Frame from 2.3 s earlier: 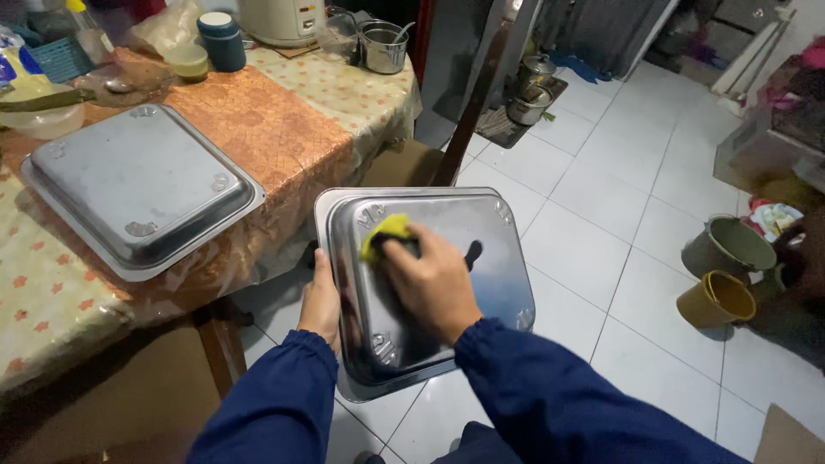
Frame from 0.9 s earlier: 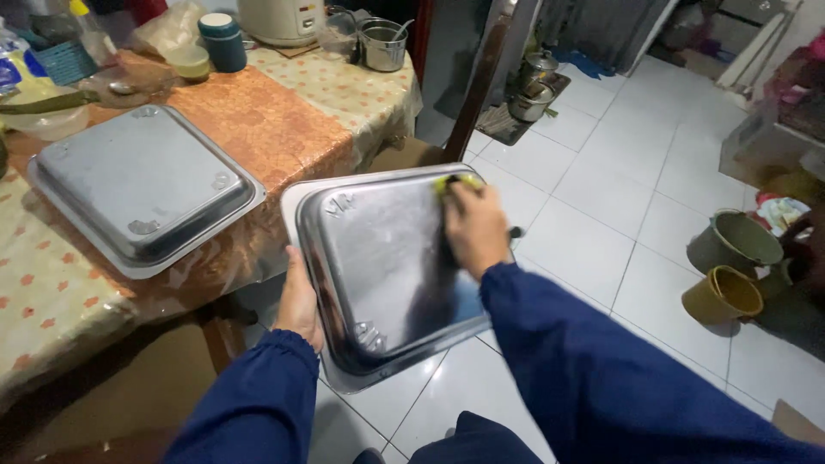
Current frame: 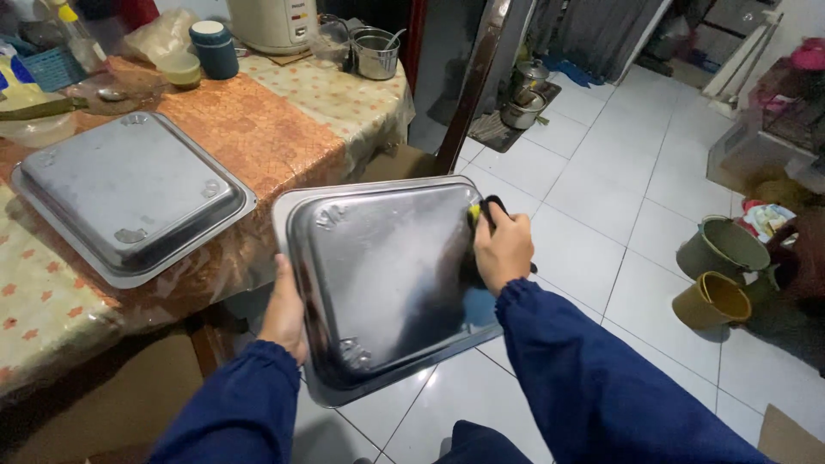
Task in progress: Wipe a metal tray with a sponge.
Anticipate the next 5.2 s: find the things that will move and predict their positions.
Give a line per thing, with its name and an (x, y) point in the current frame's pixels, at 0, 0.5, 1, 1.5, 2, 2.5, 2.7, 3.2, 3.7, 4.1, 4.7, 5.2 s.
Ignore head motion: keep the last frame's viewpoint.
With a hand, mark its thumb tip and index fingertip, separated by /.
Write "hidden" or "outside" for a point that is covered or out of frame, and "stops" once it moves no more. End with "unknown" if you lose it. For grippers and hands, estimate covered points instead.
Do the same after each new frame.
shallow steel tray: (389, 281) (386, 274) (413, 300) (408, 310) (405, 309) (392, 292) (391, 304) (391, 304) (390, 305) (383, 308) (392, 321) (397, 313)
yellow and black sponge cloth: (485, 214) (390, 261) (484, 227) (382, 207) (387, 206) (356, 256) (373, 215) (449, 245) (460, 246) (462, 250) (425, 261) (400, 235)
left hand: (280, 260)/(319, 256) (272, 257)/(311, 251) (319, 256)/(346, 293) (347, 256)/(373, 290) (340, 259)/(376, 286) (309, 244)/(361, 245) (334, 252)/(344, 298) (319, 259)/(343, 300) (299, 261)/(330, 290) (271, 268)/(304, 278) (380, 262)/(365, 278) (365, 258)/(357, 287)
right hand: (481, 216)/(487, 204) (388, 291)/(383, 267) (482, 213)/(488, 206) (376, 230)/(375, 215) (394, 221)/(390, 203) (365, 298)/(349, 282) (376, 241)/(373, 221) (430, 228)/(433, 206) (443, 232)/(436, 218) (443, 241)/(429, 222) (409, 263)/(395, 237) (393, 254)/(404, 244)

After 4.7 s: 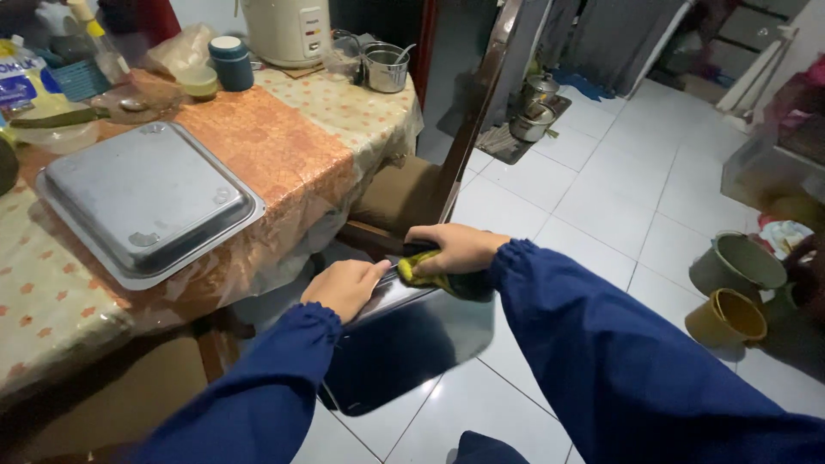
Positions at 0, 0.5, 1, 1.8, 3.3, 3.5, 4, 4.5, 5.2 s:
shallow steel tray: (402, 329) (407, 321) (403, 327) (408, 324) (401, 323) (403, 312) (392, 304) (397, 326) (402, 314)
yellow and black sponge cloth: (436, 271) (413, 244) (418, 235) (465, 244) (480, 259) (470, 251) (443, 252) (392, 243) (422, 239)
left hand: (392, 270)/(376, 285) (377, 266)/(368, 294) (371, 270)/(366, 298) (362, 278)/(360, 307) (324, 290)/(322, 326) (319, 278)/(333, 324) (372, 226)/(367, 252) (364, 231)/(364, 256) (353, 232)/(358, 252)
right hand: (420, 272)/(408, 246) (405, 262)/(416, 253) (408, 253)/(412, 236) (465, 222)/(474, 222) (462, 237)/(462, 245) (449, 228)/(455, 234) (421, 237)/(420, 234) (381, 245)/(402, 234) (421, 237)/(432, 221)

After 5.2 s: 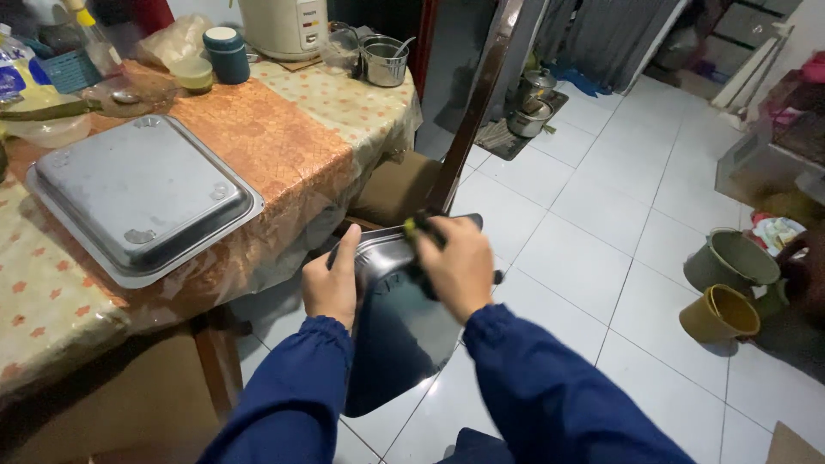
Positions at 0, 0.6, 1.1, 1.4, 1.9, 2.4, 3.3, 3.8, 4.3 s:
shallow steel tray: (402, 313) (390, 313) (375, 293) (388, 301) (397, 323) (399, 325) (365, 270) (381, 283) (365, 279)
yellow and black sponge cloth: (421, 237) (473, 230) (477, 298) (478, 283) (412, 243) (405, 236) (418, 291) (414, 227) (438, 268)
left hand: (351, 231)/(356, 250) (312, 234)/(329, 247) (264, 232)/(266, 224) (288, 238)/(304, 252) (339, 229)/(369, 266) (322, 235)/(352, 258) (215, 276)/(262, 268) (246, 277)/(288, 277) (229, 262)/(276, 270)
right hand: (421, 236)/(432, 219) (467, 217)/(484, 209) (469, 271)/(475, 278) (470, 250)/(471, 256) (407, 243)/(414, 226) (406, 243)/(413, 222) (422, 308)/(419, 283) (413, 230)/(421, 211) (436, 270)/(451, 248)

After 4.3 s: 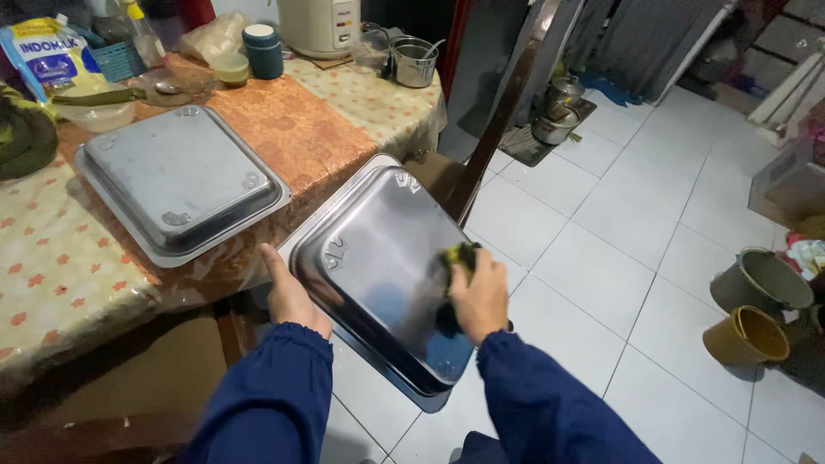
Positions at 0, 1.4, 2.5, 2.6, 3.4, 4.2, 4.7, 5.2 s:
shallow steel tray: (384, 273) (437, 257) (432, 239) (429, 236) (394, 184) (343, 143) (326, 135) (315, 124)
yellow and black sponge cloth: (456, 267) (494, 273) (469, 322) (462, 321) (437, 264) (397, 216) (389, 216) (378, 203)
left hand: (259, 247)/(300, 259) (424, 261)/(426, 261) (412, 315)/(380, 314) (406, 303)/(386, 312) (369, 257)/(372, 254) (330, 209)/(335, 209) (328, 213)/(335, 215) (316, 199)/(323, 203)
right hand: (454, 268)/(471, 248) (506, 225)/(493, 252) (457, 285)/(459, 295) (452, 284)/(451, 295) (430, 220)/(419, 236) (386, 176)/(379, 196) (384, 186)/(380, 195) (371, 178)/(366, 182)

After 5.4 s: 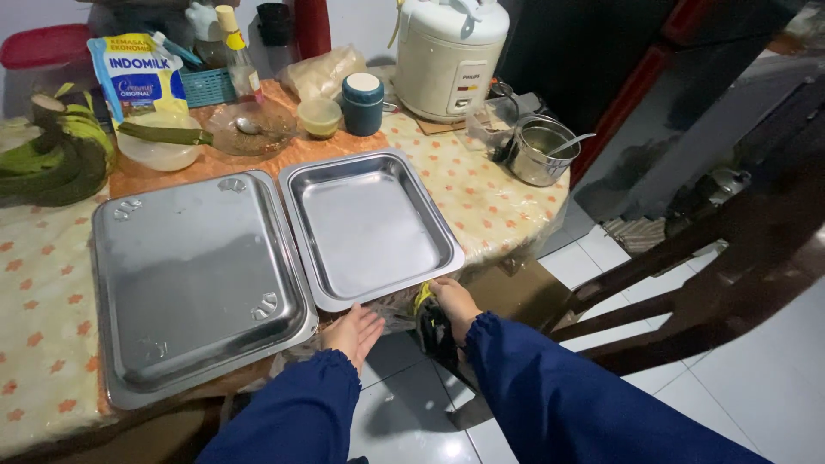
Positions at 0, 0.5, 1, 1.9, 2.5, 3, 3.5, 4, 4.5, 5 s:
shallow steel tray: (200, 281) (200, 281) (200, 281) (212, 265) (221, 262) (220, 258) (203, 256) (241, 259) (318, 328) (405, 410)
yellow and black sponge cloth: (432, 317) (415, 349) (342, 368) (320, 337) (324, 342) (318, 323) (325, 330) (375, 365) outside outside
left hand: (356, 305)/(365, 309) (339, 354)/(332, 357) (211, 404)/(184, 380) (216, 372)/(130, 326) (198, 348)/(143, 323) (138, 317)/(125, 330) (116, 354)/(119, 332) (115, 336)/(152, 320) (168, 406)/(226, 384) (364, 459)/(365, 438)
right hand: (433, 286)/(428, 283) (407, 309)/(407, 303) (318, 342)/(332, 305) (293, 330)/(315, 298) (300, 323)/(314, 293) (298, 294)/(308, 299) (304, 308)/(308, 301) (361, 343)/(353, 330) (441, 449)/(431, 430) (516, 452)/(481, 452)

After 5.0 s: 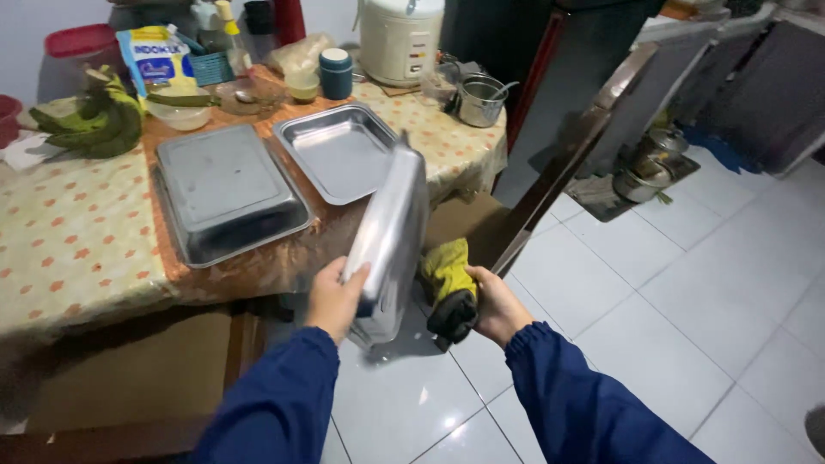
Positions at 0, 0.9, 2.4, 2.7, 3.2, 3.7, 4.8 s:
shallow steel tray: (391, 242) (392, 313) (417, 353) (494, 372) (494, 364) (501, 362) (502, 353)
yellow and black sponge cloth: (450, 289) (467, 353) (542, 369) (484, 365) (495, 355) (529, 347) (487, 341)
left hand: (367, 266)/(366, 264) (404, 384)/(401, 384) (363, 345)/(370, 346) (404, 348)/(413, 344) (412, 343)/(408, 342) (414, 341)/(420, 343) (414, 330)/(422, 330)
right hand: (466, 270)/(444, 278) (469, 313)/(474, 321) (559, 346)/(543, 346) (504, 335)/(491, 334) (489, 383)/(515, 333) (530, 357)/(557, 308) (494, 389)/(505, 354)

